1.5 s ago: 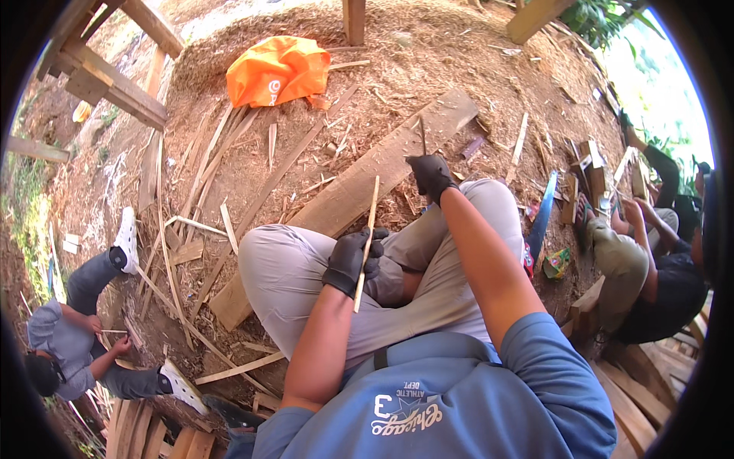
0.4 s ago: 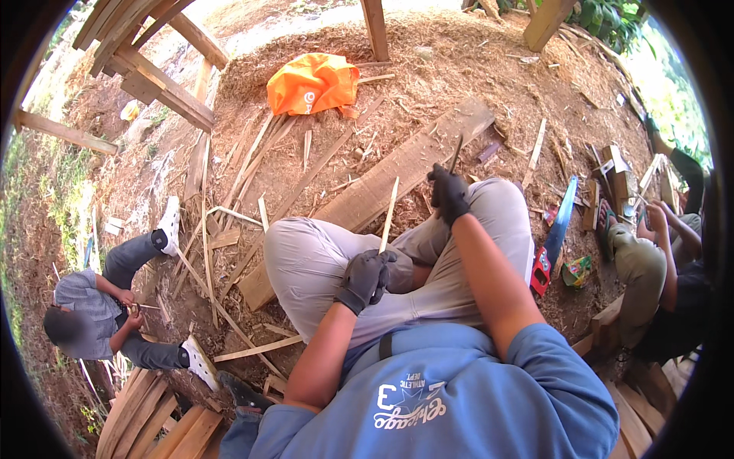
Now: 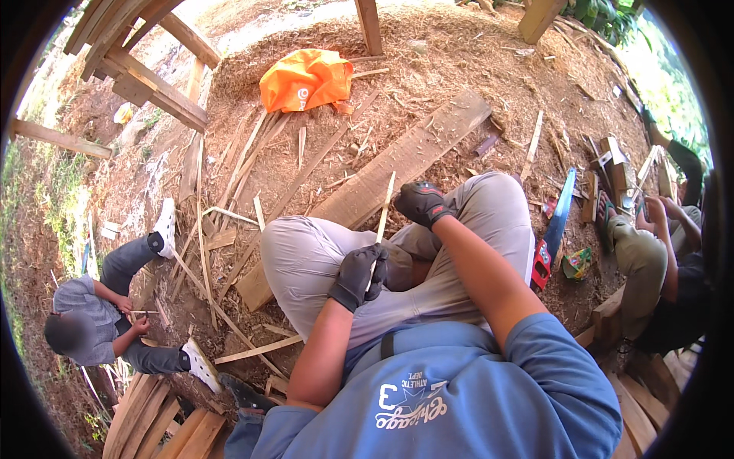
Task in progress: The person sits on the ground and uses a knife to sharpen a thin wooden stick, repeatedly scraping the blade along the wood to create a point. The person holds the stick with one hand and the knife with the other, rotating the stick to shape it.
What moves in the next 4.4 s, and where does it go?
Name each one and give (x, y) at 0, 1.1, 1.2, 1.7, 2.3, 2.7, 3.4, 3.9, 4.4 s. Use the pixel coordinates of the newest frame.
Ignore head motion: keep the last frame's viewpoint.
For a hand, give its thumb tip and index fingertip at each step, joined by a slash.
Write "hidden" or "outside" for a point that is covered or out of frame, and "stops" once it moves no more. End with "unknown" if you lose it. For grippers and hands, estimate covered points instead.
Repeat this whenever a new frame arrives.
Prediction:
thin wooden stick: (380, 235) (398, 240) (397, 241) (399, 236) (401, 236) (403, 241) stops
left hand: (379, 246)/(389, 253) (396, 202)/(404, 210) (395, 201)/(404, 211) (400, 201)/(409, 212) (396, 199)/(406, 207) (402, 206)/(407, 214) (395, 203)/(402, 215) (395, 200)/(397, 215) (402, 205)/(408, 218)

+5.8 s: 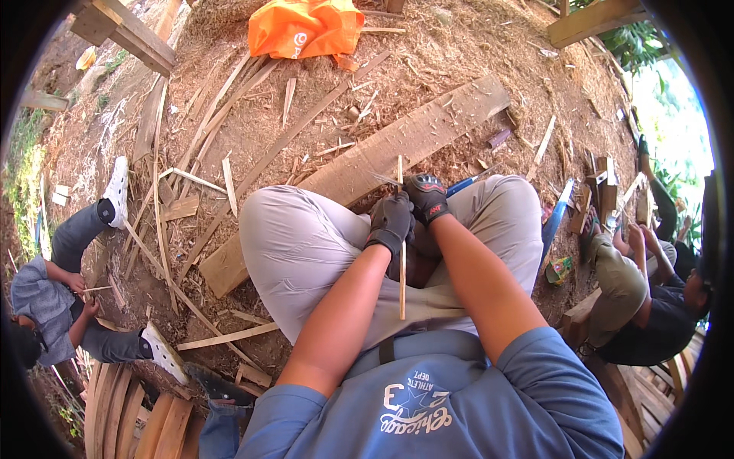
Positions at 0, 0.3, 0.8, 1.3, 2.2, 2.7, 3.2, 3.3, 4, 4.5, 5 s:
left hand: (402, 189)/(413, 210) (402, 192)/(410, 208) (401, 188)/(408, 205) (399, 187)/(405, 207) (395, 187)/(400, 205) (395, 181)/(402, 197) (390, 183)/(402, 198) (390, 183)/(401, 199) (391, 184)/(396, 207) (393, 185)/(397, 208) (397, 186)/(404, 207)
right hand: (405, 192)/(409, 191) (403, 180)/(408, 183) (398, 189)/(403, 188) (399, 186)/(403, 187) (392, 184)/(398, 184) (399, 178)/(401, 178) (395, 189)/(396, 184) (395, 189)/(395, 185) (396, 187)/(398, 185) (393, 184)/(395, 185) (391, 181)/(395, 178)

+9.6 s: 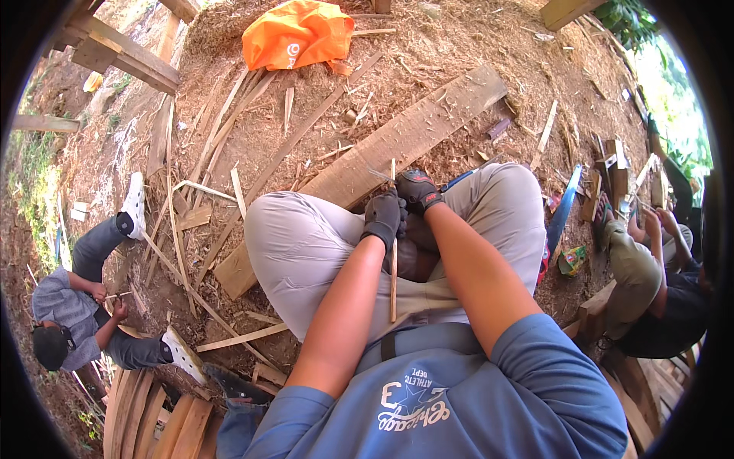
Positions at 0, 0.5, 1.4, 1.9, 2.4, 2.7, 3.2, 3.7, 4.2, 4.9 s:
thin wooden stick: (395, 241) (392, 237) (383, 222) (393, 235) (395, 235) (395, 234) (396, 233) (392, 230) stops
small knife: (392, 180) (392, 175) (442, 226) (409, 249) (412, 243) (412, 243) (412, 243) (411, 245) (413, 240) (414, 238)
left hand: (391, 185)/(401, 204) (390, 184)/(394, 202) (376, 168)/(408, 169) (384, 178)/(417, 183) (390, 178)/(423, 186) (391, 178)/(423, 188) (391, 177)/(420, 187) (387, 177)/(410, 186) (397, 173)/(396, 188) (367, 166)/(400, 178)
right hand: (396, 192)/(400, 188) (395, 184)/(400, 184) (415, 238)/(415, 251) (380, 288)/(387, 289) (382, 281)/(393, 283) (383, 279)/(394, 283) (383, 279)/(391, 282) (385, 278)/(389, 281) (389, 270)/(384, 272) (393, 266)/(383, 271)

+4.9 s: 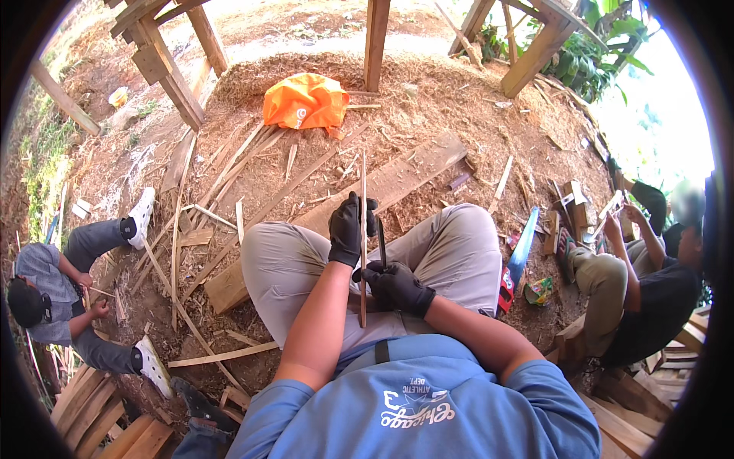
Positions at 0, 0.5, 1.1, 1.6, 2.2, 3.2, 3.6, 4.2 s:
thin wooden stick: (364, 240) (366, 239) (373, 227) (369, 238) (368, 243) (370, 252) stops
small knife: (383, 250) (386, 250) (397, 243) (418, 215) (370, 220) (372, 230) (374, 222) (369, 223)
left hand: (349, 192)/(373, 205) (352, 195)/(375, 207) (361, 201)/(381, 212) (366, 211)/(380, 222) (366, 217)/(374, 226) (370, 229)/(376, 236) (373, 235)/(373, 239) (371, 229)/(374, 239)
right hand: (365, 273)/(357, 280) (366, 271)/(359, 276) (376, 258)/(367, 263) (404, 228)/(400, 236) (376, 226)/(381, 226) (379, 237)/(380, 236) (380, 227)/(383, 228) (376, 226)/(380, 228)

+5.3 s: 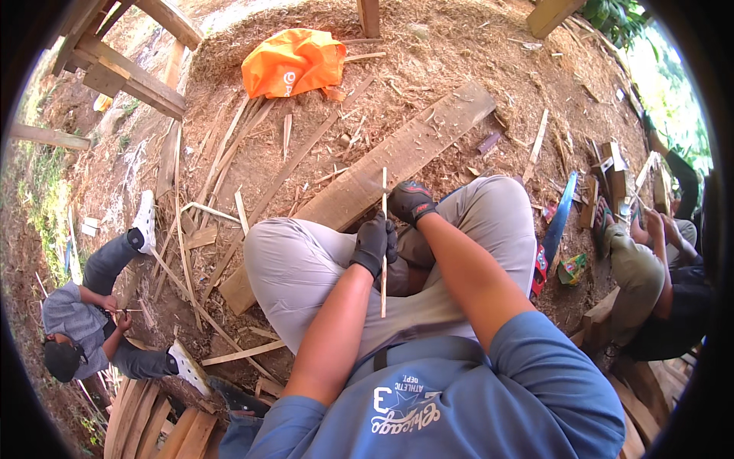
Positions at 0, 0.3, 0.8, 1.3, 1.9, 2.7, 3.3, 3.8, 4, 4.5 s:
small knife: (388, 192) (386, 208) (386, 206) (388, 188) (382, 207) (383, 208) (386, 200) (396, 177) (405, 175) (382, 207)
right hand: (394, 203)/(397, 202) (397, 215)/(399, 213) (394, 209)/(396, 208) (394, 198)/(400, 198) (393, 213)/(396, 208) (392, 214)/(396, 212) (395, 206)/(398, 205) (409, 179)/(413, 180) (410, 184)/(413, 183) (392, 215)/(393, 210)

